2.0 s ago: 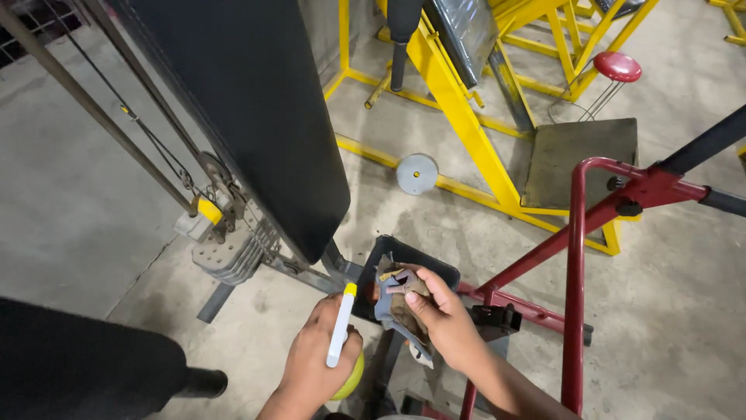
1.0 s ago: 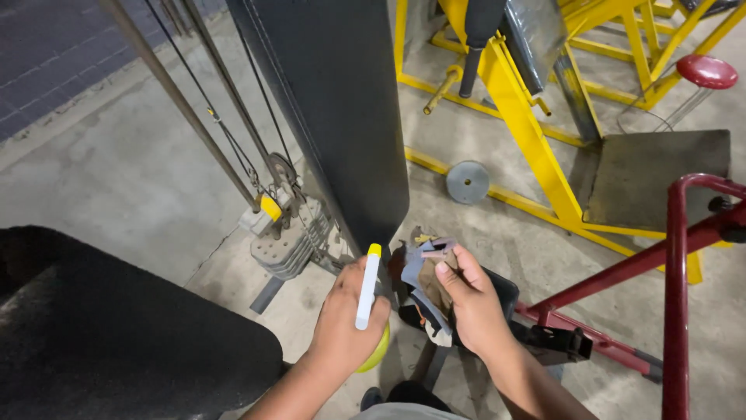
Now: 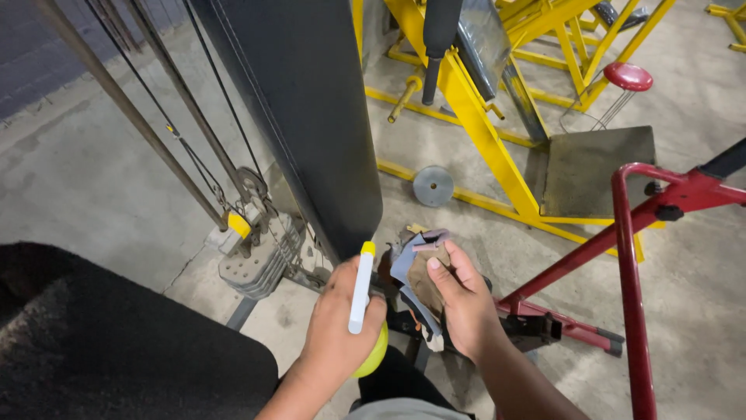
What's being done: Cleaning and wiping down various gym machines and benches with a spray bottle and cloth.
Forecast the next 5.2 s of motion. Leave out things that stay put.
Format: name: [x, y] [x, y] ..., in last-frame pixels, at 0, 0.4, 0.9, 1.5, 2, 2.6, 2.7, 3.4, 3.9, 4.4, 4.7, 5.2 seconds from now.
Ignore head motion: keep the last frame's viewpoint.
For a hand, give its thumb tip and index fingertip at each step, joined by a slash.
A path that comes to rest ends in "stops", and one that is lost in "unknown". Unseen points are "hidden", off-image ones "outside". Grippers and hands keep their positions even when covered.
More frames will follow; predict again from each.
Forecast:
yellow spray bottle with white trigger head: [365, 317] [351, 312] [323, 316] [276, 293] [261, 295] [252, 300] [251, 299] [230, 339] [245, 337] [262, 342] [294, 337] [298, 327]
multicolored cleaning rag: [421, 278] [407, 270] [368, 238] [285, 164] [178, 23] outside outside [238, 85] [249, 124] [287, 173] [361, 243] [339, 192]
left hand: [374, 297]/[364, 259] [360, 294]/[349, 259] [328, 299]/[310, 264] [278, 281]/[246, 251] [263, 287]/[234, 259] [253, 289]/[219, 260] [249, 289]/[221, 263] [233, 321]/[202, 292] [246, 320]/[217, 290] [263, 324]/[239, 293] [295, 318]/[280, 292] [302, 307]/[285, 288]
right hand: [438, 263]/[432, 239] [422, 257]/[414, 235] [376, 224]/[372, 205] [278, 196]/[268, 165] [175, 50]/outside outside [168, 11]/outside [240, 84]/[252, 36] [247, 115]/[253, 77] [283, 175]/[292, 142] [366, 217]/[366, 211] [344, 173]/[347, 162]

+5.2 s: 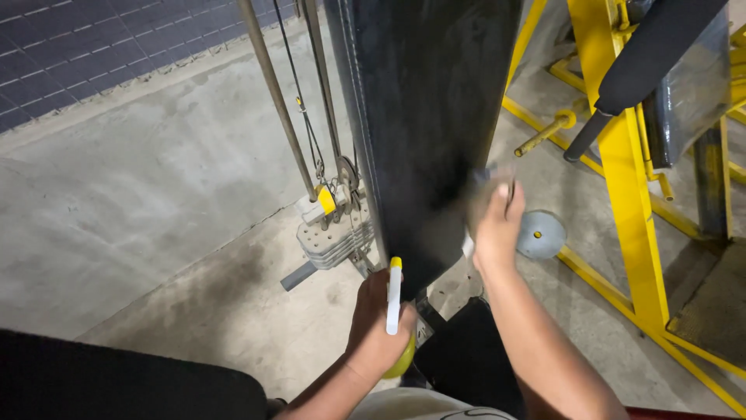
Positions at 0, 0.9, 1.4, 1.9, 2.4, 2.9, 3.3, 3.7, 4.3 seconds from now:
yellow spray bottle with white trigger head: [396, 323] [409, 342] [392, 340] [355, 344] [327, 334] [333, 328] [322, 338] [281, 365] [338, 317]
multicolored cleaning rag: [484, 204] [437, 272] [406, 152] [331, 88] [354, 42] [365, 239] [304, 110] [331, 39] [458, 201]
left hand: [408, 306]/[399, 278] [425, 338]/[421, 324] [399, 327]/[385, 289] [364, 327]/[343, 295] [335, 319]/[318, 294] [340, 310]/[325, 287] [330, 317]/[308, 294] [298, 335]/[269, 305] [347, 292]/[326, 258]
right hand: [503, 189]/[506, 177] [455, 263]/[449, 259] [399, 171]/[438, 127] [285, 141]/[266, 101] [286, 126]/[259, 52] [366, 277]/[353, 252] [259, 208]/[230, 164] [332, 21]/outside [477, 188]/[480, 177]

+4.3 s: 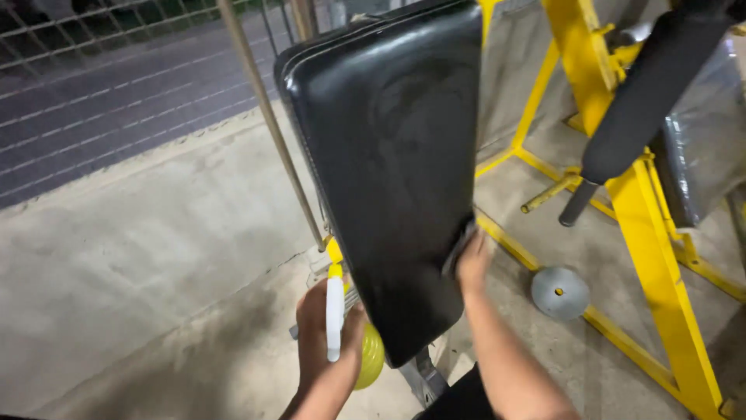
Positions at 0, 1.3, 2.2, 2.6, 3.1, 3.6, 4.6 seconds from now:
yellow spray bottle with white trigger head: [347, 333] [372, 361] [366, 349] [369, 360] [364, 358] [368, 357] [372, 347]
multicolored cleaning rag: [462, 246] [466, 305] [406, 255] [449, 319] [412, 183] [471, 232] [402, 211]
left hand: [356, 311]/[340, 281] [381, 344]/[370, 315] [373, 337]/[359, 309] [378, 346]/[366, 316] [374, 344]/[361, 309] [379, 339]/[366, 302] [384, 332]/[377, 300]
right hand: [478, 234]/[480, 225] [484, 287]/[491, 284] [390, 273]/[419, 248] [458, 300]/[474, 296] [393, 207]/[433, 175] [474, 227]/[491, 212] [386, 230]/[404, 194]

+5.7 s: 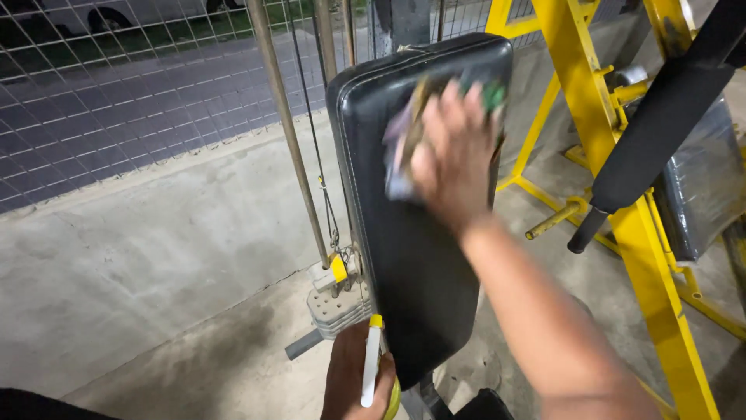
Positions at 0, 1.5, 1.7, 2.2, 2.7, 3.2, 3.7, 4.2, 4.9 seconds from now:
yellow spray bottle with white trigger head: [375, 375] [379, 389] [375, 392] [389, 405] [405, 405] [415, 405] [428, 416] outside outside
multicolored cleaning rag: [441, 131] [402, 260] [406, 293] [464, 197] [472, 338] [442, 337] [486, 325] outside outside
left hand: [386, 363]/[380, 327] [389, 374]/[382, 342] [385, 378]/[381, 347] [401, 387]/[388, 355] [416, 395]/[404, 362] [422, 393]/[408, 362] [435, 408]/[424, 372] outside/[472, 406] outside
right hand: [415, 159]/[424, 115] [377, 308]/[362, 284] [387, 339]/[365, 319] [450, 214]/[471, 181] [488, 323]/[484, 317] [461, 317]/[457, 315] [491, 324]/[501, 314] [481, 413]/[463, 410] outside

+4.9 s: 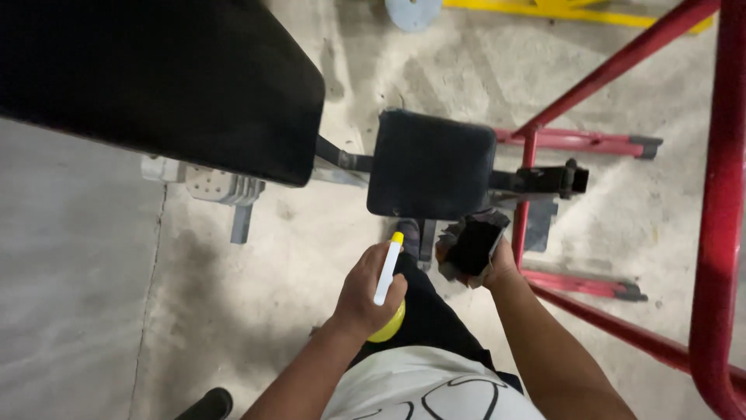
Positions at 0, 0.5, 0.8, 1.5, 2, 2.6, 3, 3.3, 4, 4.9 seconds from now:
yellow spray bottle with white trigger head: [387, 292] [435, 260] [440, 235] [420, 216] [418, 220] [412, 209] [415, 220] [418, 223] [430, 229] [474, 206]
multicolored cleaning rag: [472, 246] [512, 212] [491, 176] [480, 141] [439, 132] [442, 189] [501, 190] [435, 164] [499, 179] outside
left hand: [398, 278]/[394, 245] [446, 246]/[440, 229] [449, 233]/[441, 214] [426, 210]/[414, 190] [424, 215]/[413, 196] [420, 207]/[407, 185] [422, 215]/[410, 197] [424, 218]/[414, 196] [436, 228]/[431, 204] [484, 204]/[488, 170]
right hand: [486, 218]/[457, 222] [532, 193]/[511, 189] [491, 185]/[494, 171] [450, 148]/[456, 125] [416, 159]/[407, 140] [437, 224]/[416, 210] [438, 222]/[418, 202] [411, 195]/[401, 176] [475, 187]/[489, 167] [695, 262]/[710, 226]

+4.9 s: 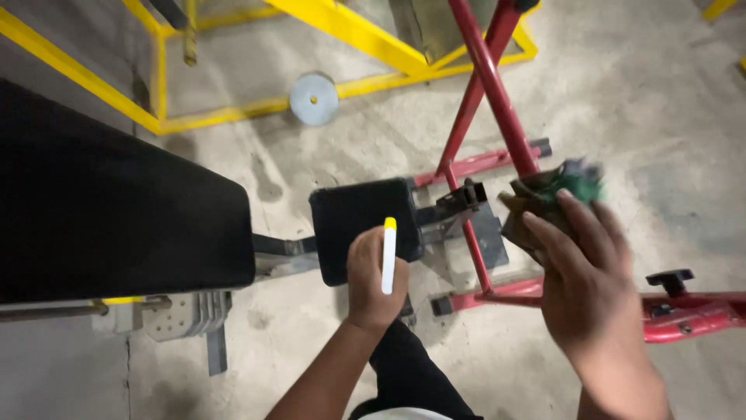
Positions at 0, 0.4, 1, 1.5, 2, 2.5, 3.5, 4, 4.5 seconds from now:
yellow spray bottle with white trigger head: [388, 262] [384, 315] [397, 321] [414, 331] [440, 341] [489, 354] [596, 417] outside outside
multicolored cleaning rag: [552, 204] [499, 172] [484, 173] [479, 222] [495, 260] [600, 262] outside outside outside
left hand: [397, 258]/[386, 230] [392, 311]/[386, 276] [405, 319]/[409, 287] [425, 326]/[428, 288] [450, 343]/[466, 310] [500, 361]/[517, 330] outside outside outside
right hand: [542, 250]/[529, 222] [500, 217]/[485, 185] [472, 220]/[461, 190] [481, 280]/[458, 249] [494, 314]/[475, 288] [555, 325]/[554, 301] outside outside outside

